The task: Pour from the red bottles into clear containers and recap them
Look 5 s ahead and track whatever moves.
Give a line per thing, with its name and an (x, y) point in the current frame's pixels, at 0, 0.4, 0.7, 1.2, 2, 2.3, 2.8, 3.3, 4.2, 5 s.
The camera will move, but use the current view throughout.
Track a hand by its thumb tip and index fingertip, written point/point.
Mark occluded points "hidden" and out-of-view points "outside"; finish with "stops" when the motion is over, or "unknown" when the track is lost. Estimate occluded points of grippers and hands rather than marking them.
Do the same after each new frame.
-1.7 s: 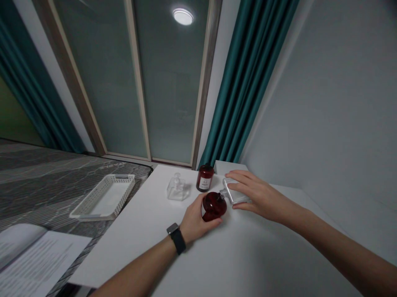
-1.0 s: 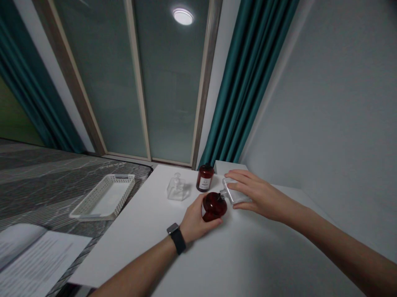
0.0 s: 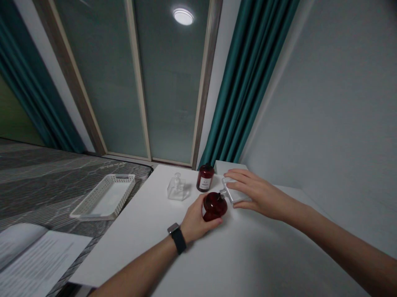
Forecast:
clear square glass bottle: (236, 191) (235, 191) (235, 191) (235, 190) (234, 190) (233, 189) (233, 189) (233, 189) (236, 192) (233, 202)
right hand: (233, 206)/(225, 190) (233, 207)/(224, 190) (233, 206)/(224, 190) (233, 206)/(224, 190) (233, 206)/(223, 189) (232, 206)/(222, 190) (234, 206)/(222, 190) (233, 206)/(222, 189) (231, 202)/(227, 179) (232, 203)/(237, 192)

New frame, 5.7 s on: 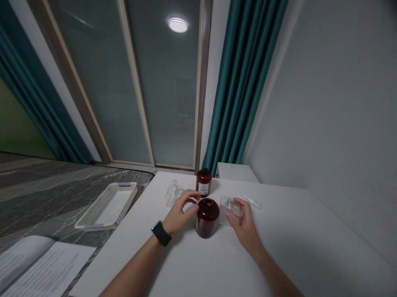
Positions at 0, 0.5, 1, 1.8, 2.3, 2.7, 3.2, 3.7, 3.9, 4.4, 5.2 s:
clear square glass bottle: (230, 210) (234, 208) (233, 207) (225, 192) (213, 183) (213, 187) stops
left hand: (199, 204)/(202, 197) (207, 216)/(211, 201) (199, 200)/(206, 193) (206, 191)/(207, 185) (210, 182)/(210, 174) (209, 192)/(202, 175) (207, 198)/(206, 182) (205, 199)/(205, 181) (205, 199)/(206, 182) stops
right hand: (229, 213)/(234, 201) (232, 211)/(239, 200) (232, 211)/(239, 198) (224, 197)/(230, 185) (218, 188)/(219, 172) (221, 195)/(222, 179) (222, 200)/(223, 182) (222, 201)/(223, 184) (222, 200)/(223, 184) (222, 201)/(224, 185) (223, 201)/(226, 186)

